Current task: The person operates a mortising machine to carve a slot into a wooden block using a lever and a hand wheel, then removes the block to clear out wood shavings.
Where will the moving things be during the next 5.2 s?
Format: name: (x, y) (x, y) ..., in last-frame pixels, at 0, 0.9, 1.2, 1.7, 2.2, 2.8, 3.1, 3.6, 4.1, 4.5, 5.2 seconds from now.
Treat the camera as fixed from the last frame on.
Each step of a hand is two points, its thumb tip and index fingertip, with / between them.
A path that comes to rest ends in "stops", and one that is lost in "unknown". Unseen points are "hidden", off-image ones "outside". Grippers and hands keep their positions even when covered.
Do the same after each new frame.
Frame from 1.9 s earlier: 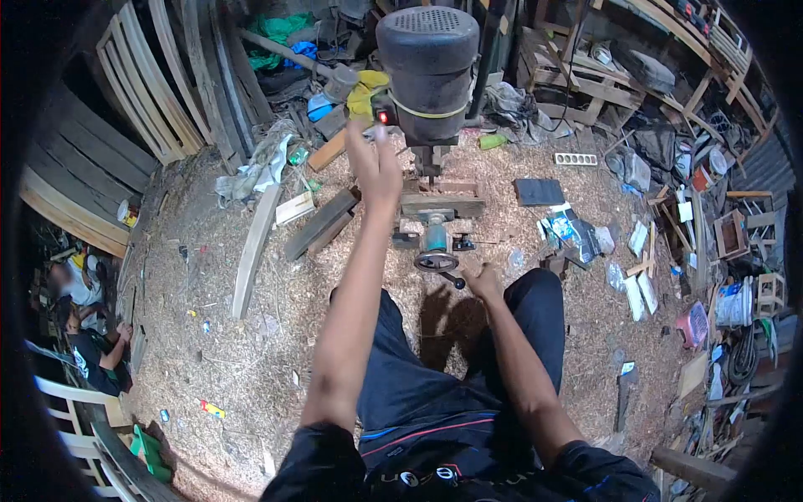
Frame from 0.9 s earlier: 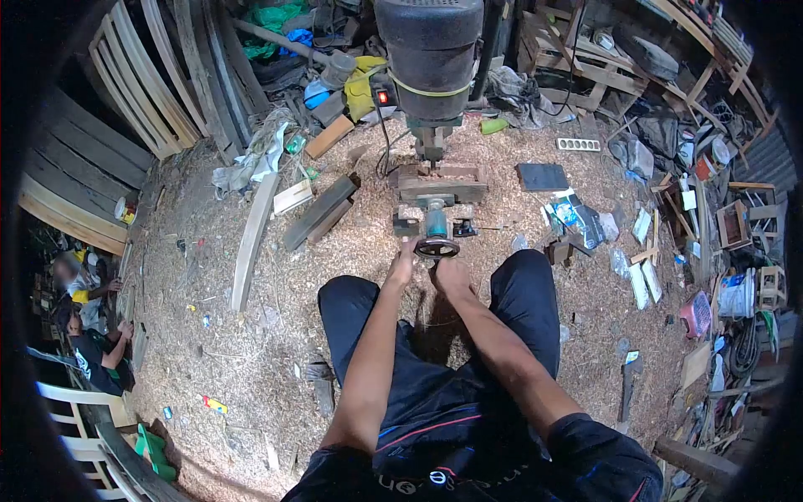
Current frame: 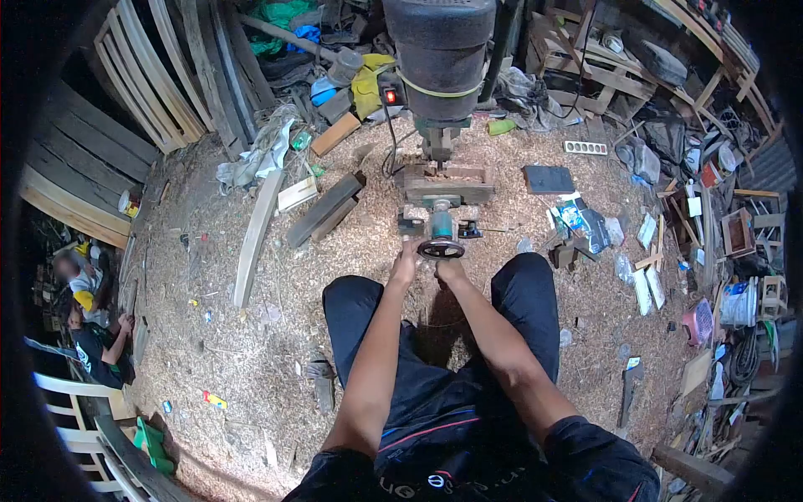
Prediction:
long teal feed lever with black grip: (497, 53) (497, 53) (497, 53) (508, 20) (524, 98) (506, 154) (495, 176) (489, 187) (488, 187) (499, 137) (504, 30)
left hand: (403, 233)/(426, 235) (389, 241)/(399, 252) (375, 137)/(366, 128) outside (460, 0)/(450, 2) (436, 226)/(425, 198) (427, 243)/(417, 217) (437, 255)/(431, 233) (435, 262)/(430, 240) (423, 230)/(416, 205) (424, 17)/outside
right hand: (438, 259)/(436, 259) (442, 259)/(457, 268) (497, 137)/(509, 139) outside (562, 62)/(539, 84) (504, 192)/(511, 193) (496, 232)/(504, 218) (487, 251)/(500, 229) (485, 253)/(500, 230) (514, 140)/(517, 153) outside

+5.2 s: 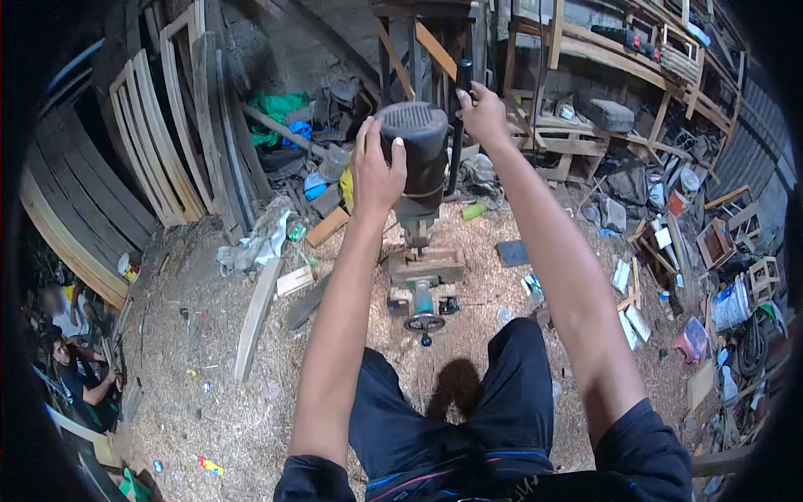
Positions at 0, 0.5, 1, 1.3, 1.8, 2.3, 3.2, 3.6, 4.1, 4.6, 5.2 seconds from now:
long teal feed lever with black grip: (459, 132) (452, 117) (453, 147) (453, 147) (453, 147) (453, 147) (453, 147) (453, 147) (453, 147) (453, 147) (457, 123)
short crank lever with black ball knob: (425, 338) (425, 338) (425, 338) (425, 338) (428, 334) (430, 335) (432, 334) (435, 333) (436, 332) (443, 337) (443, 337)
left hand: (396, 141)/(378, 120) (393, 115)/(378, 102) (379, 264)/(373, 255) (404, 315)/(407, 319) (409, 319)/(402, 314) (417, 344)/(403, 310) (418, 346)/(405, 310) (419, 346)/(406, 312) (416, 335)/(404, 310) (397, 127)/(384, 109) (403, 115)/(405, 101)
right hand: (461, 91)/(464, 87) (452, 87)/(457, 86) (468, 237)/(473, 231) (427, 333)/(449, 300) (427, 341)/(441, 308) (428, 342)/(440, 308) (438, 340)/(440, 311) (433, 340)/(439, 310) (438, 335)/(446, 305) (457, 120)/(472, 102) (461, 31)/(449, 61)

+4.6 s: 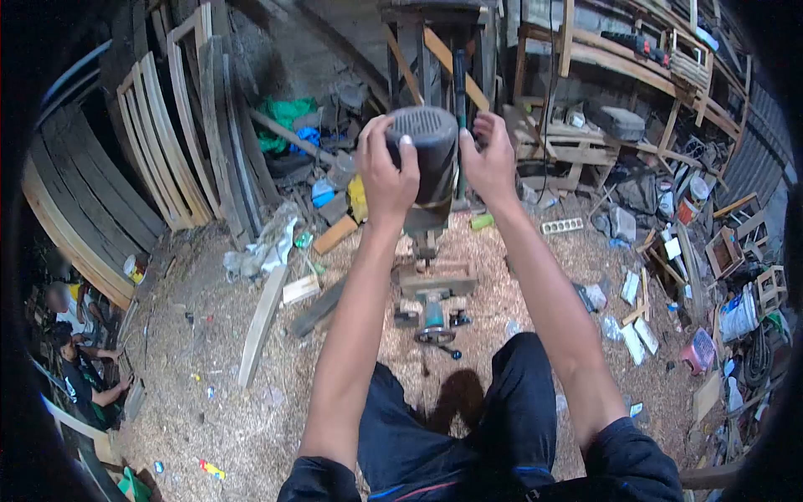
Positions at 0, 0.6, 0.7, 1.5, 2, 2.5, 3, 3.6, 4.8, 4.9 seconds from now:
long teal feed lever with black grip: (460, 119) (465, 134) (466, 137) (477, 269) (473, 270) (472, 277) (468, 282) (467, 282) (473, 170) (470, 163)
left hand: (404, 141)/(390, 121) (410, 127)/(413, 112) (410, 127)/(413, 116) (423, 293)/(413, 271) (421, 341)/(416, 324) (430, 341)/(426, 325) (431, 344)/(426, 327) (440, 349)/(437, 333) (407, 176)/(383, 145) (410, 165)/(388, 134)
right hand: (467, 132)/(483, 114) (471, 38)/(459, 69) (475, 47)/(462, 71) (489, 299)/(481, 282) (478, 309)/(479, 302) (477, 324)/(479, 310) (470, 332)/(477, 317) (468, 339)/(478, 322) (479, 123)/(495, 98) (475, 110)/(490, 88)

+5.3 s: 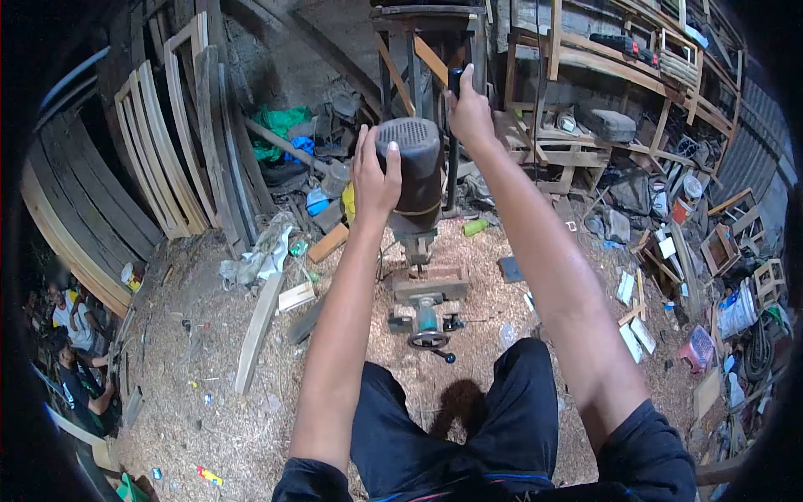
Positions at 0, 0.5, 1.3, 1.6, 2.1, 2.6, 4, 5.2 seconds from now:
long teal feed lever with black grip: (453, 141) (446, 130) (446, 163) (446, 163) (446, 163) (446, 163) (446, 163) (452, 123)
left hand: (393, 146)/(372, 128) (390, 136)/(378, 120) (422, 351)/(409, 322) (420, 355)/(405, 324) (424, 355)/(408, 323) (425, 355)/(409, 324) (419, 353)/(413, 329) (392, 129)/(393, 111)
right hand: (450, 93)/(474, 66) (439, 85)/(449, 88) (440, 363)/(458, 322) (439, 366)/(451, 332) (449, 360)/(454, 342) (460, 365)/(461, 359) (453, 358)/(457, 358) (442, 36)/(444, 67)

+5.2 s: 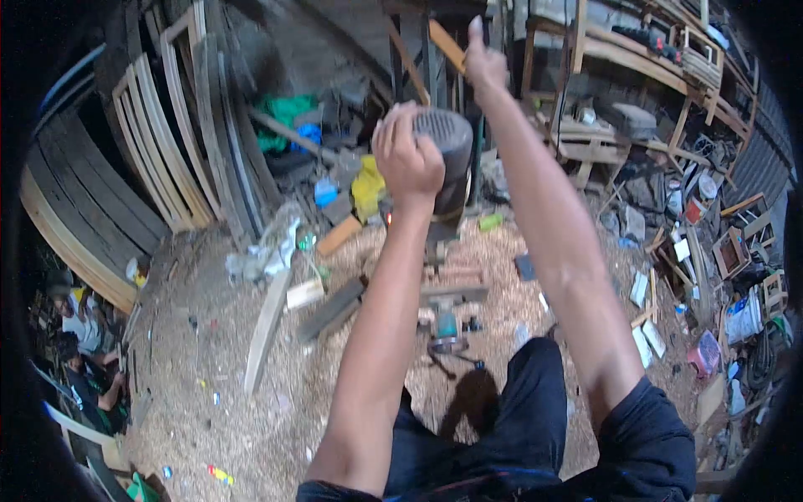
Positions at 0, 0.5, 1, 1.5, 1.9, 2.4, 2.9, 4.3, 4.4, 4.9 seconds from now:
long teal feed lever with black grip: (477, 119) (485, 166) (493, 182) (498, 249) (501, 262) (487, 268) (482, 288) (492, 167) (494, 162) (473, 146)
left hand: (416, 133)/(417, 111) (419, 145)/(425, 130) (418, 150)/(425, 135) (420, 159)/(429, 148) (418, 159)/(427, 151) (419, 165)/(431, 158) (422, 175)/(436, 168) (439, 192)/(408, 148) (439, 188)/(406, 147) (435, 176)/(402, 136)
right hand: (472, 23)/(470, 57) (504, 77)/(483, 89) (514, 122)/(501, 140) (537, 261)/(512, 272) (471, 240)/(491, 272) (492, 312)/(499, 288) (486, 342)/(496, 317) (499, 78)/(511, 71) (481, 90)/(491, 88) (465, 130)/(461, 115)

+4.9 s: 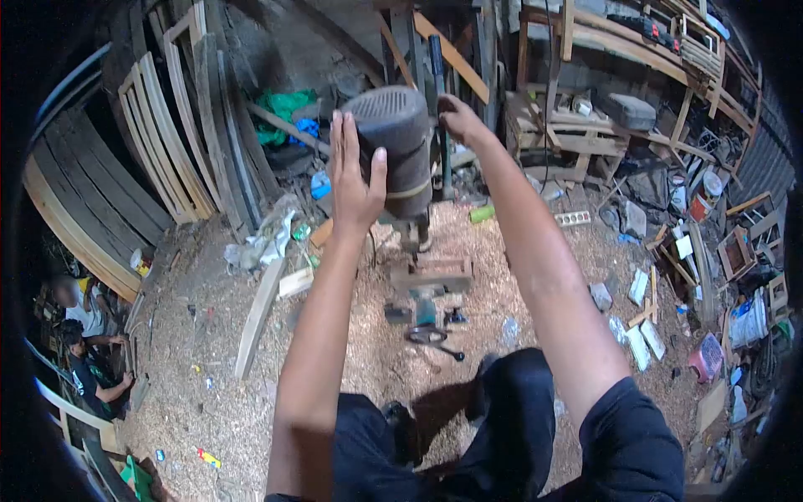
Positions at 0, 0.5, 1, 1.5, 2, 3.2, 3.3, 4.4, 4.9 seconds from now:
long teal feed lever with black grip: (443, 115) (443, 115) (443, 115) (443, 115) (440, 107) (450, 156) (455, 159) (458, 240) (461, 275)
left hand: (379, 151)/(347, 115) (403, 335)/(390, 320) (426, 352)/(409, 324) (369, 262)/(361, 244) (375, 81)/(361, 72) (379, 119)/(376, 112) (379, 118)/(376, 111) (383, 130)/(383, 123) (386, 137)/(380, 134)
right hand: (435, 114)/(433, 100) (460, 350)/(475, 341) (449, 378)/(472, 351) (451, 269)/(460, 252) (414, 43)/(437, 44) (457, 79)/(442, 93) (460, 97)/(447, 111) (443, 280)/(461, 271) (451, 327)/(467, 299)

